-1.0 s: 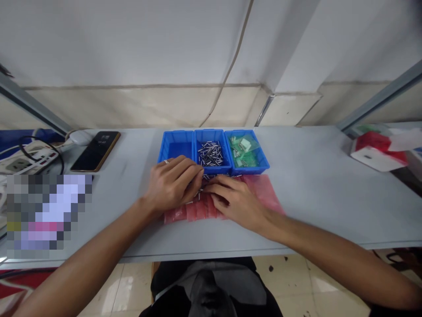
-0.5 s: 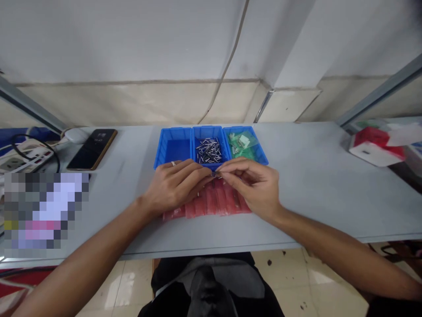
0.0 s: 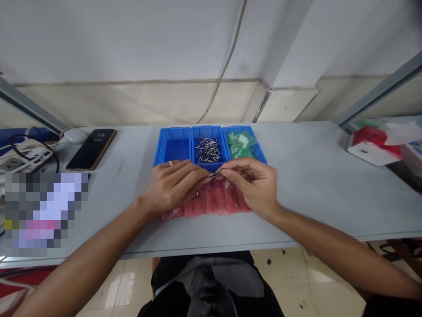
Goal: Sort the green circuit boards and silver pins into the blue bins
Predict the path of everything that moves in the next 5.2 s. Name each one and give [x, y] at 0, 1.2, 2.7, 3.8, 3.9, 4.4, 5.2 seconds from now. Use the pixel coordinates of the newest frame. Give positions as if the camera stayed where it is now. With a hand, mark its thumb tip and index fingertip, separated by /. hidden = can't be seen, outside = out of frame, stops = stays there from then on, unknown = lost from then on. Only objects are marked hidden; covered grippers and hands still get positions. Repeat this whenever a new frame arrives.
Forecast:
small silver pin: hidden hidden [216, 172] [224, 158] hidden hidden hidden
left hand: [207, 181]/[206, 177] [186, 165]/[188, 168] [195, 175]/[195, 177] [192, 168]/[196, 164] [190, 165]/[193, 165] [192, 168]/[193, 169] [202, 177]/[204, 172]
right hand: [223, 173]/[223, 169] [210, 188]/[198, 187] [220, 176]/[209, 158] [231, 160]/[224, 151] [228, 164]/[217, 152] [207, 195]/[199, 192] [221, 176]/[210, 170]

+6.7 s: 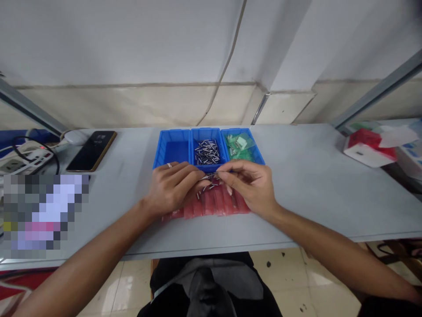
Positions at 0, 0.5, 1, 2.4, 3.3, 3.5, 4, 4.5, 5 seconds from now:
left hand: [206, 183]/[203, 178] [193, 170]/[195, 168] [194, 171]/[196, 171] [204, 181]/[200, 184] [199, 177]/[198, 180] [200, 177]/[199, 180] [200, 177]/[198, 181] [200, 177]/[199, 180] [205, 180]/[204, 177]
right hand: [220, 175]/[220, 172] [208, 196]/[198, 193] [214, 185]/[201, 186] [221, 172]/[222, 171] [208, 197]/[199, 196] [207, 194]/[201, 194] [203, 202]/[198, 203] [207, 196]/[197, 200] [218, 179]/[214, 171]

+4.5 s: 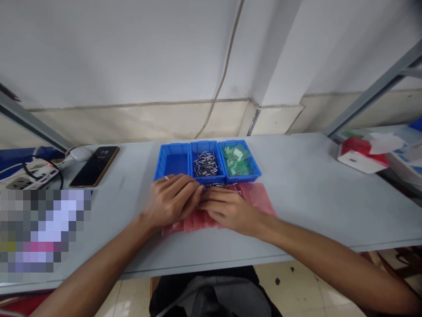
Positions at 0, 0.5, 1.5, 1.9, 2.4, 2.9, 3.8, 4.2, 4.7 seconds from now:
small silver pin: hidden hidden hidden [209, 186] [212, 169] hidden hidden hidden hidden
left hand: [198, 189]/[198, 192] [203, 192]/[202, 189] [193, 179]/[192, 179] [202, 187]/[205, 177] [194, 182]/[198, 174] [193, 177]/[198, 172] [204, 190]/[205, 184] [201, 189]/[201, 186] [192, 181]/[195, 177]
right hand: [206, 207]/[197, 211] [215, 190]/[211, 182] [211, 199]/[201, 196] [216, 188]/[210, 186] [228, 170]/[221, 160] [218, 191]/[207, 187] [218, 186]/[213, 182] [219, 183]/[217, 178] [215, 188]/[206, 180]

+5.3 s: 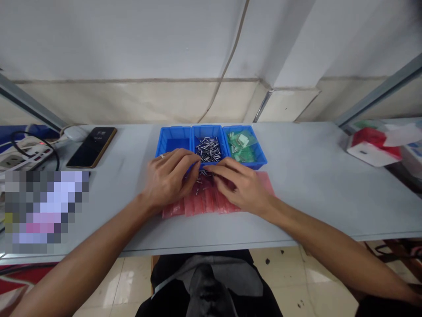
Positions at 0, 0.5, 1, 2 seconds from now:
left hand: [196, 167]/[199, 163] [209, 180]/[207, 176] [195, 168]/[196, 169] [202, 174]/[203, 171]
right hand: [218, 178]/[204, 171] [224, 171]/[221, 166] [232, 159]/[223, 142] [222, 173]/[210, 161]

